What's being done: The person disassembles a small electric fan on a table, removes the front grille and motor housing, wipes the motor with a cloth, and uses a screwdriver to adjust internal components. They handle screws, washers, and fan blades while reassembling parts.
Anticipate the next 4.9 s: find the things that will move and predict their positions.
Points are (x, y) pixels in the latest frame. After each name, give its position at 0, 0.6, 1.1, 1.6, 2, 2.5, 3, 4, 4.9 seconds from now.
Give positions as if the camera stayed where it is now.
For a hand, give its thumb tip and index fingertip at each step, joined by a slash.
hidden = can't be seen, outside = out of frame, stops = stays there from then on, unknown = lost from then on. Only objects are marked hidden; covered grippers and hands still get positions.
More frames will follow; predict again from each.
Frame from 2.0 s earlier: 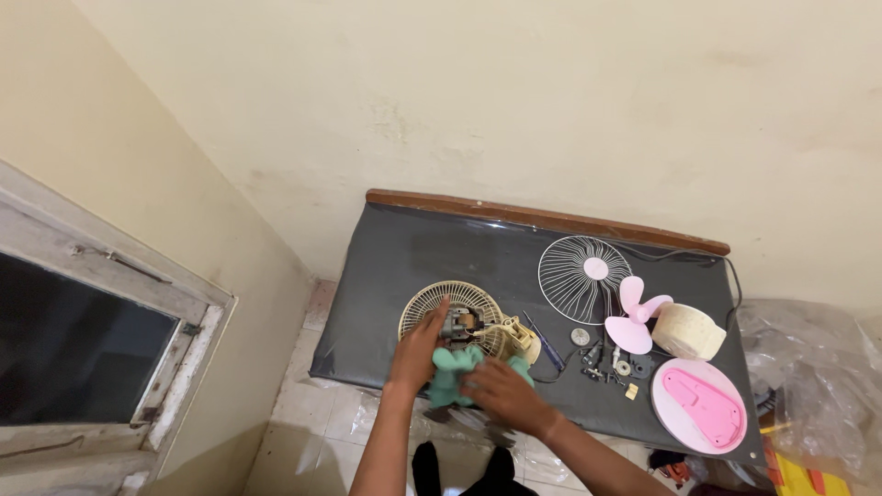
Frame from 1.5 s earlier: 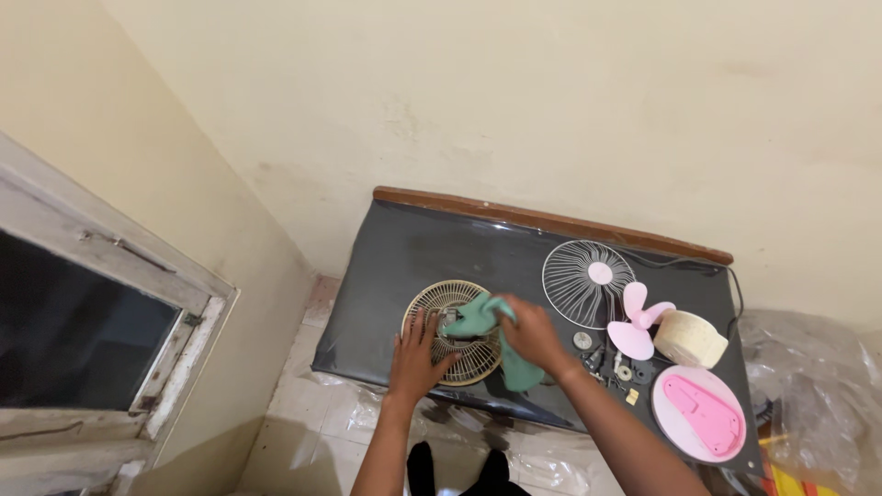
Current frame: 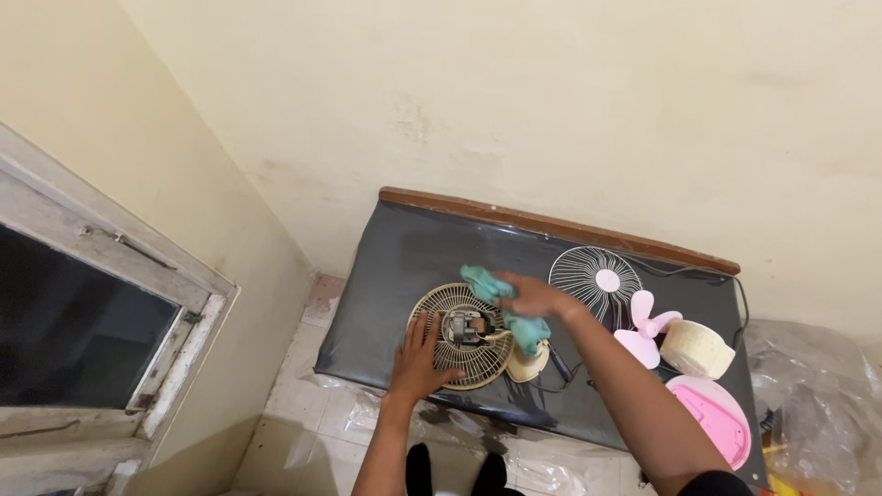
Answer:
teal cleaning cloth: (504, 306) (420, 290) (486, 270) (522, 301) (526, 295) (567, 299) (704, 266) (705, 286) (705, 286)
left hand: (463, 378)/(435, 314) (467, 374)/(407, 309) (466, 373)/(429, 312) (482, 360)/(432, 313) (483, 363)/(434, 310) (494, 346)/(501, 294) (492, 346)/(497, 319) (496, 345)/(497, 307) (464, 340)/(455, 299)
right hand: (498, 306)/(494, 276) (436, 320)/(417, 319) (491, 286)/(472, 278) (537, 321)/(523, 320) (537, 340)/(532, 327) (573, 343)/(567, 326) (709, 282)/(719, 270) (601, 352)/(600, 333) (525, 366)/(539, 333)

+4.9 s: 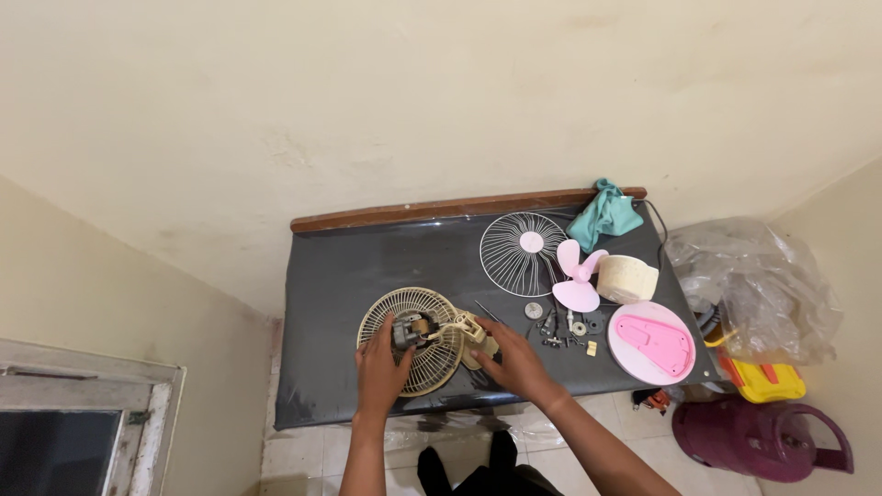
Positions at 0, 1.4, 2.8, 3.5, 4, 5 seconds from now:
small metal fastener: hidden hidden hidden hidden (531, 308) (467, 309)
left hand: (412, 349)/(389, 314) (429, 339)/(418, 309) (418, 348)/(411, 308) (433, 339)/(431, 300) (457, 329)/(450, 295) (459, 324)/(463, 312)
right hand: (473, 355)/(476, 318) (488, 335)/(488, 300) (540, 339)/(546, 327) (546, 333)/(551, 329) (533, 313)/(535, 306) (477, 314)/(470, 309)

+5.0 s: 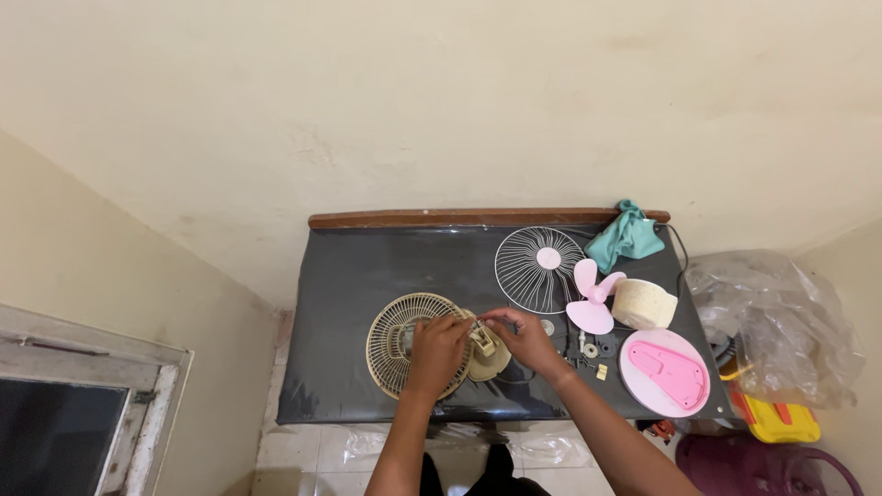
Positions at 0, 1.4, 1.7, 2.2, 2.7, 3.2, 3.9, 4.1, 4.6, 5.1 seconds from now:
small metal fastener: (478, 318) (488, 325) (490, 330) (492, 334) stops
left hand: (469, 332)/(474, 320) (481, 336)/(485, 323) (482, 338)/(488, 325) (485, 342)/(491, 330) stops
right hand: (487, 323)/(480, 318) (496, 337)/(492, 325) (496, 340)/(493, 329) (499, 344)/(493, 333) (578, 335)/(574, 328) (600, 360)/(602, 353) (561, 356)/(560, 348) (561, 355)/(553, 339) (544, 356)/(551, 346) (544, 345)/(549, 339)

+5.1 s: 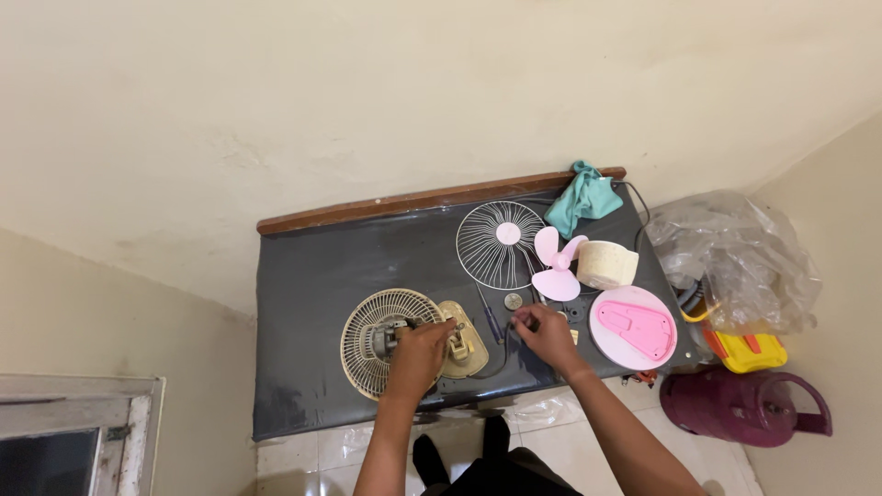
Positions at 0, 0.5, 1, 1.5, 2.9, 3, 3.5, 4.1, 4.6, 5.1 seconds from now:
blue-handled screwdriver: (489, 314) (489, 314) (489, 314) (489, 314) (489, 314) (489, 314) (489, 314) (482, 308) (449, 299) (430, 310)
small screw: (511, 321) (466, 317) (457, 321) (456, 324) (461, 327) (461, 328) hidden hidden hidden hidden
right hand: (514, 321)/(517, 313) (470, 323)/(466, 311) (465, 327)/(459, 317) (464, 332)/(455, 321) (463, 335)/(461, 321) (466, 336)/(464, 322) (511, 320)/(516, 316) (495, 311)/(506, 306) (501, 268)/(495, 250) (479, 279)/(472, 261)

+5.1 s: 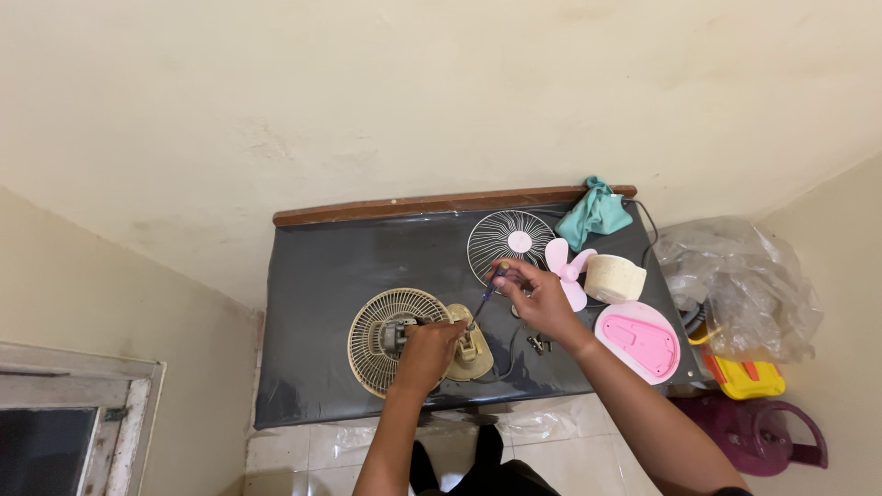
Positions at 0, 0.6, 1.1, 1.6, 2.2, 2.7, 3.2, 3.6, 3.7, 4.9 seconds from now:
blue-handled screwdriver: (487, 295) (484, 295) (479, 295) (471, 296) (464, 300) (469, 302) stops
right hand: (498, 283)/(492, 264) (494, 286)/(488, 266) (490, 288)/(482, 270) (466, 295)/(463, 260) (462, 292)/(454, 274) (467, 288)/(465, 274) (468, 287)/(468, 275) (467, 291)/(469, 279) (465, 293)/(470, 280) (468, 292)/(461, 279)

